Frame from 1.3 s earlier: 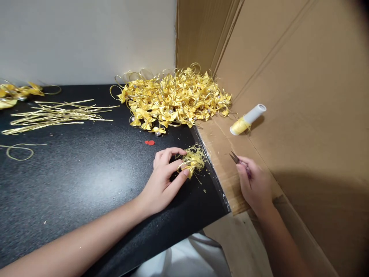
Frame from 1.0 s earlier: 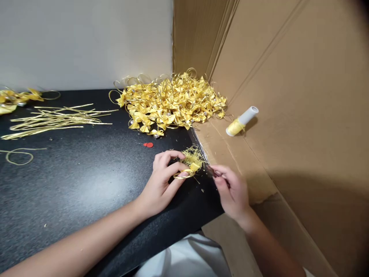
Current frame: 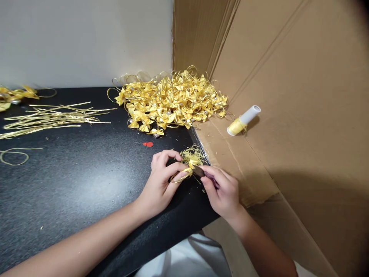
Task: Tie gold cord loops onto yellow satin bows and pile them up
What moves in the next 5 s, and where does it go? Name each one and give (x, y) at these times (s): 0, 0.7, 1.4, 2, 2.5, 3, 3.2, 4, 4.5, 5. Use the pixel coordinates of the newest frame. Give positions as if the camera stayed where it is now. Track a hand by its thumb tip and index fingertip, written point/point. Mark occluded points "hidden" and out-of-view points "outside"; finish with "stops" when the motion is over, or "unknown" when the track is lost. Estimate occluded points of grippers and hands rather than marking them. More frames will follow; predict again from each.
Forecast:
yellow satin bow with gold loop: (190, 168) (187, 168) (168, 171) (113, 173) (107, 166) (151, 126) hidden hidden hidden hidden
pink-handled thread snips: (202, 173) (223, 162) (250, 171) stops
left hand: (184, 170)/(188, 174) (184, 169)/(185, 176) (163, 173)/(165, 182) (100, 173)/(106, 183) (100, 169)/(104, 179) (153, 121)/(152, 131) (160, 86)/(162, 94) (100, 178)/(110, 163) outside (13, 162)/(20, 155)
right hand: (203, 177)/(198, 171) (221, 166)/(219, 158) (183, 167)/(181, 167) (109, 163)/(127, 174) (182, 201)/(175, 185) (194, 185)/(189, 179) (224, 157)/(222, 152) (223, 157)/(224, 152) stops

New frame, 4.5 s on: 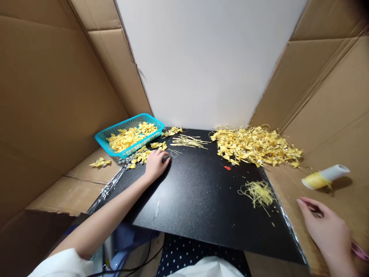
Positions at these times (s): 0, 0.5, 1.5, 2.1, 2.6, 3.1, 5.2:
white spool of yellow thread: (325, 177) (325, 177) (325, 177) (257, 129) (228, 130) (235, 138) (237, 127)
left hand: (169, 158)/(170, 157) (175, 154)/(175, 152) (172, 151)/(171, 150) (224, 145)/(221, 132) (213, 131)/(214, 132) (208, 144)/(207, 148) unknown
right hand: (300, 201)/(301, 203) (299, 201)/(300, 203) (327, 183)/(350, 179) (274, 121)/(278, 117) (237, 123)/(241, 118) (249, 118)/(244, 122) (252, 118)/(253, 118)

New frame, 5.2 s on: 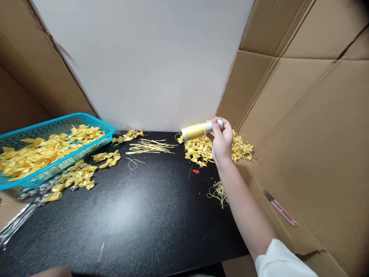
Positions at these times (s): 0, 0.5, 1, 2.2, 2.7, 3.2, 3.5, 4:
white spool of yellow thread: (201, 129) (200, 130) (198, 131) (201, 130) (199, 133) (200, 131) (186, 139) (186, 144)
right hand: (214, 120)/(215, 120) (211, 120)/(214, 122) (211, 120)/(213, 123) (216, 118)/(214, 125) (211, 121)/(210, 127) (214, 119)/(213, 127) (199, 126)/(199, 133) (197, 126)/(199, 133)

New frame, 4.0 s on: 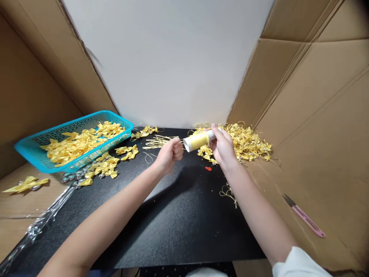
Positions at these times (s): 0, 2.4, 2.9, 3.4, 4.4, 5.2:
white spool of yellow thread: (201, 140) (244, 119) (228, 125) (197, 138) (238, 121) (208, 134)
length of thin yellow thread: hidden hidden hidden (178, 168) hidden (180, 132)
right hand: (213, 122)/(214, 130) (267, 113)/(262, 119) (243, 115)/(242, 123) (209, 126)/(211, 133) (258, 109)/(255, 119) (222, 117)/(223, 125)

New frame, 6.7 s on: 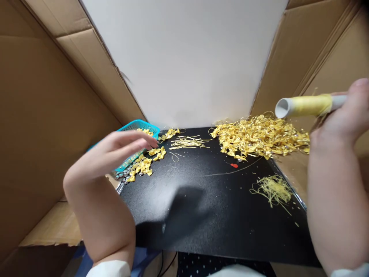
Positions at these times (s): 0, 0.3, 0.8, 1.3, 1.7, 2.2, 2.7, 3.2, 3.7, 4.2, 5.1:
pink-handled thread snips: outside outside outside outside outside (367, 216) outside (253, 165) (252, 161) (250, 163) (359, 140)
white spool of yellow thread: (312, 105) (265, 114) (245, 125) (283, 118) (234, 142) (233, 139) (239, 139) (250, 144) (254, 144) (251, 143) (331, 155)
length of thin yellow thread: (219, 174) (219, 174) (205, 131) (197, 149) (202, 160) (210, 177) stops
left hand: (145, 140)/(150, 145) (179, 136)/(180, 124) (191, 129)/(182, 144) (148, 160)/(145, 147) (225, 155)/(222, 145) (234, 148)/(226, 153) (242, 146)/(223, 151) (252, 153)/(233, 152) (254, 154)/(233, 151) (252, 152)/(231, 150) (258, 165)/(253, 161)
right hand: (355, 85)/(354, 94) (309, 87)/(304, 100) (267, 100)/(268, 109) (306, 88)/(304, 103) (229, 121)/(236, 122) (348, 208)/(365, 214) outside/(364, 205) (249, 164)/(248, 173) (250, 161)/(249, 168) (252, 165)/(253, 174) (330, 142)/(341, 148)

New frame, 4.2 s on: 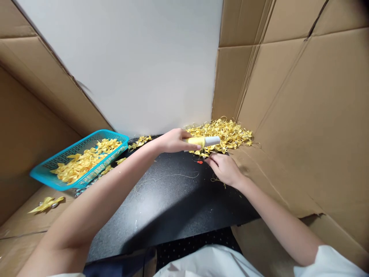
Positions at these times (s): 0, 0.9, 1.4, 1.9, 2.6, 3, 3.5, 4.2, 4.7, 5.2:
pink-handled thread snips: (206, 158) (270, 133) (279, 171) hidden hidden (282, 176) stops
white spool of yellow thread: (202, 142) (260, 145) stops
length of thin yellow thread: (180, 175) (180, 175) (180, 175) (180, 175) (180, 175) (186, 172) (182, 177) (161, 151) (162, 168) (158, 201)
left hand: (202, 148)/(190, 149) (213, 159)/(211, 156) (187, 174)/(188, 171) (187, 175)/(189, 172) (185, 175)/(188, 177) (173, 169)/(175, 171) (185, 178)/(187, 171) (134, 134)/(120, 143) (49, 70)/(50, 94) (137, 101)/(113, 108)
right hand: (208, 159)/(211, 166) (257, 136)/(264, 139) (277, 171)/(280, 174) (267, 166)/(258, 163) (270, 159)/(265, 165) (206, 175)/(205, 173) (191, 174)/(193, 175) (202, 152)/(202, 158) (197, 168)/(198, 169) (133, 120)/(140, 121)

